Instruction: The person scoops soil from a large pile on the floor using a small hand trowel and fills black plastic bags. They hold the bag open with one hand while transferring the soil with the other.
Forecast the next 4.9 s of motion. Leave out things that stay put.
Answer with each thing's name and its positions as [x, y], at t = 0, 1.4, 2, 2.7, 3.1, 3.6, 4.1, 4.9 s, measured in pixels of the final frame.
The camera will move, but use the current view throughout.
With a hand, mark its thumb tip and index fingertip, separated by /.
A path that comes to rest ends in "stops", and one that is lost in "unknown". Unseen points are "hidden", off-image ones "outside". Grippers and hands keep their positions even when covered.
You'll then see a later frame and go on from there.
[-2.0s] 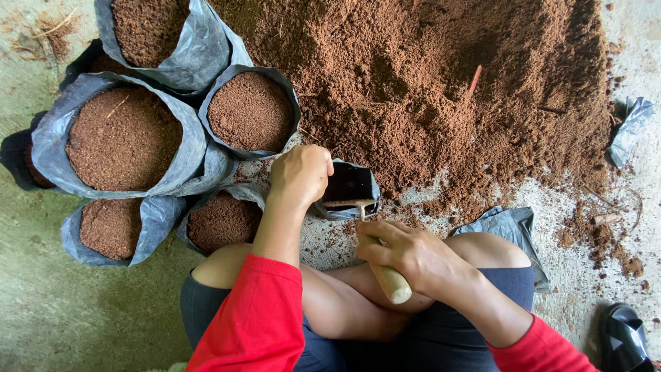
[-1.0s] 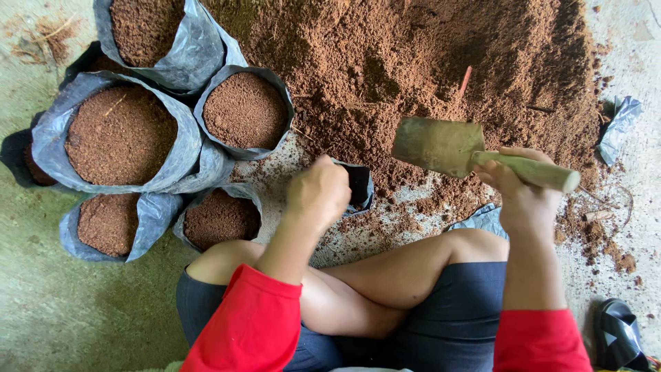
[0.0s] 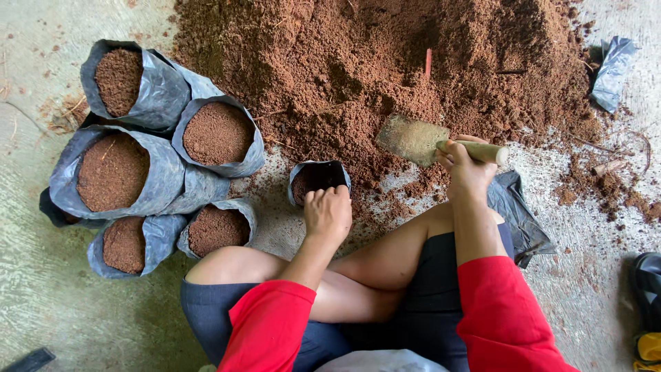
hand trowel with wooden handle: [436, 146] [435, 156] [406, 150] [420, 144] [405, 167] [358, 188] [329, 207] [329, 223]
left hand: [346, 198]/[342, 203] [293, 198]/[297, 188] [290, 205]/[298, 180] [291, 205]/[294, 167] [295, 208]/[294, 166] [292, 207]/[291, 164] [290, 208]/[294, 167] [284, 193]/[279, 171]
right hand: [451, 141]/[462, 135] [452, 148]/[462, 141] [413, 143]/[423, 137] [445, 138]/[454, 132] [440, 160]/[446, 148] [365, 209]/[369, 199] [331, 231]/[325, 218] [343, 250]/[329, 250]

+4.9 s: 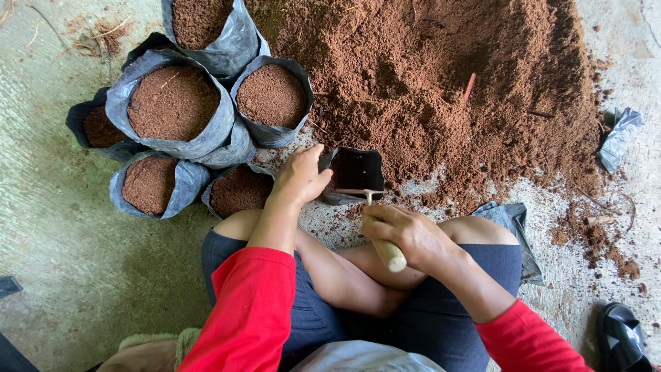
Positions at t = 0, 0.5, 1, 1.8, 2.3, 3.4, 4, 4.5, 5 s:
hand trowel with wooden handle: [370, 207] [366, 187] [405, 185] [468, 171] [443, 164] [415, 168] [382, 167] [371, 186] [411, 166]
left hand: [323, 170]/[321, 148] [324, 154]/[320, 160] [311, 158]/[320, 160] [341, 201]/[341, 211] [337, 180]/[338, 177] [326, 177]/[331, 146] [321, 177]/[330, 146] stops
right hand: [379, 235]/[364, 232] [373, 222]/[362, 220] [422, 231]/[417, 221] [486, 167]/[494, 163] [458, 159]/[462, 154] [417, 182]/[423, 166] [377, 186]/[374, 175] [373, 208]/[367, 198] [417, 190]/[419, 187]

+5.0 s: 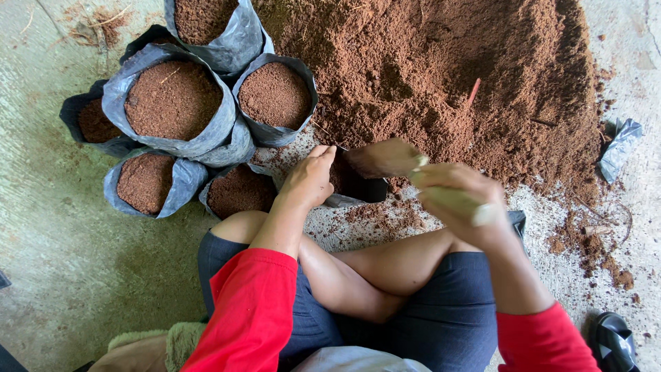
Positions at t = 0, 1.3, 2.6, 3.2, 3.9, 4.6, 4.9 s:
hand trowel with wooden handle: [416, 174] [429, 138] [402, 187] [423, 176] [438, 178] [448, 160] [443, 172]
small black plastic bag: [354, 179] [356, 176] [355, 181] [354, 179] [367, 183] [371, 184] [370, 187]
left hand: [320, 182]/[332, 149] [325, 180]/[334, 148] [323, 182]/[336, 147] [329, 177]/[334, 157] [336, 152]/[334, 164] [340, 178]/[341, 162] [353, 183]/[352, 179]
right hand: [421, 198]/[424, 196] [449, 138]/[456, 137] [401, 207]/[406, 192] [424, 191]/[424, 195] [394, 175]/[401, 177] [397, 159]/[409, 161] [382, 178]/[404, 176]

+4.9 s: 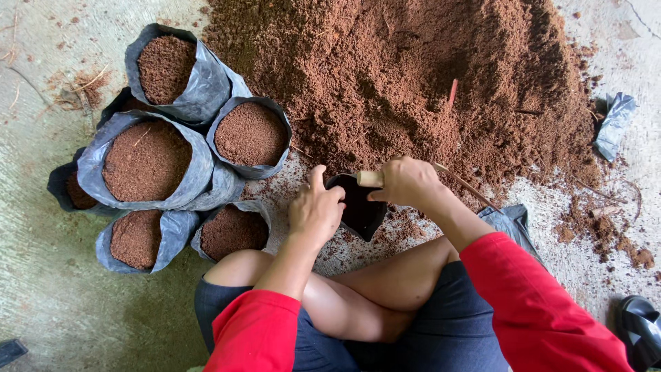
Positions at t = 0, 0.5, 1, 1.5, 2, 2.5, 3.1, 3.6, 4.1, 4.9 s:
hand trowel with wooden handle: [429, 180] [425, 165] [425, 174] [421, 152] [427, 156] [452, 161] [498, 127] [460, 125] [444, 140] [441, 169]
small black plastic bag: [358, 206] [348, 201] [353, 201] [352, 196] [355, 188] [357, 187] [357, 189] [356, 189] [358, 188] [352, 193]
left hand: [340, 204]/[340, 200] [331, 208]/[329, 189] [320, 204]/[325, 194] [318, 204]/[325, 178] [320, 197]/[326, 165] [364, 224]/[353, 217] [342, 189]/[335, 186] [336, 187]/[332, 181] [335, 188]/[335, 182] [336, 200]/[332, 176]
right hand: [370, 195]/[391, 189] [373, 175]/[387, 173] [380, 190]/[384, 184] [380, 163]/[384, 161] [387, 166]/[392, 161] [446, 156]/[451, 146] [508, 137]/[518, 124] [469, 125]/[474, 121] [464, 133]/[473, 139] [476, 159]/[476, 161]

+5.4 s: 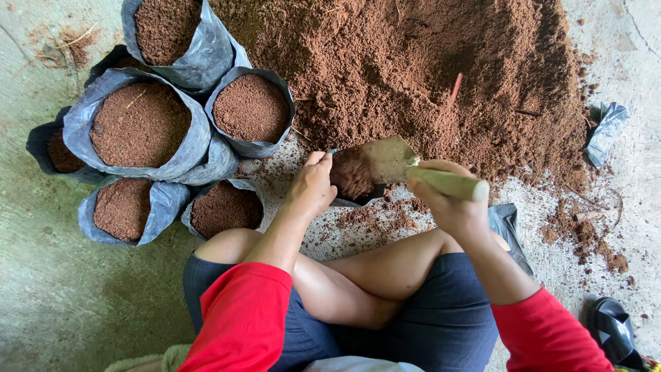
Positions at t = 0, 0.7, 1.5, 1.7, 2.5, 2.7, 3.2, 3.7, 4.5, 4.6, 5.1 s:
hand trowel with wooden handle: [408, 170] [372, 178] [382, 179] [399, 173] [477, 133] [463, 137] [457, 141] [468, 155] [415, 171] [414, 173] [388, 183]
right hand: [408, 182]/[418, 166] [367, 186]/[373, 177] [379, 201]/[380, 181] [397, 198]/[397, 183] [491, 131]/[497, 130] [482, 133]/[487, 136] [480, 137]/[486, 145] [502, 146]/[502, 156] [419, 187]/[427, 171] [413, 194]/[419, 176] [383, 200]/[388, 185]

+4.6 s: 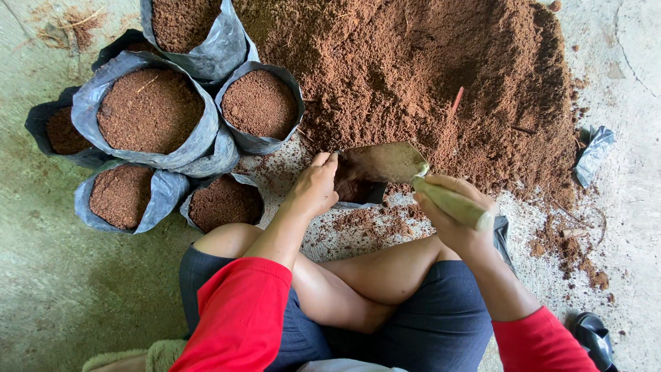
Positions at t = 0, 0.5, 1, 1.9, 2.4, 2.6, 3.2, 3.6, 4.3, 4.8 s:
hand trowel with wooden handle: [417, 177] [392, 185] [385, 198] [374, 189] [409, 195] [474, 150] [465, 182] [432, 160] [463, 158] [433, 173]
left hand: [327, 193]/[331, 159] [322, 192]/[334, 154] [325, 179]/[314, 177] [324, 179]/[315, 185] [321, 177]/[313, 183] [322, 184]/[313, 193] [321, 181]/[317, 191] [321, 180]/[319, 190] [331, 177]/[314, 182] [328, 177]/[322, 184]
right hand: [415, 197]/[422, 180] [387, 201]/[392, 186] [383, 217]/[387, 206] [377, 222]/[370, 203] [420, 222]/[412, 208] [485, 167]/[492, 148] [483, 177]/[484, 181] [444, 153]/[449, 156] [497, 155]/[495, 155] [461, 172]/[461, 165]

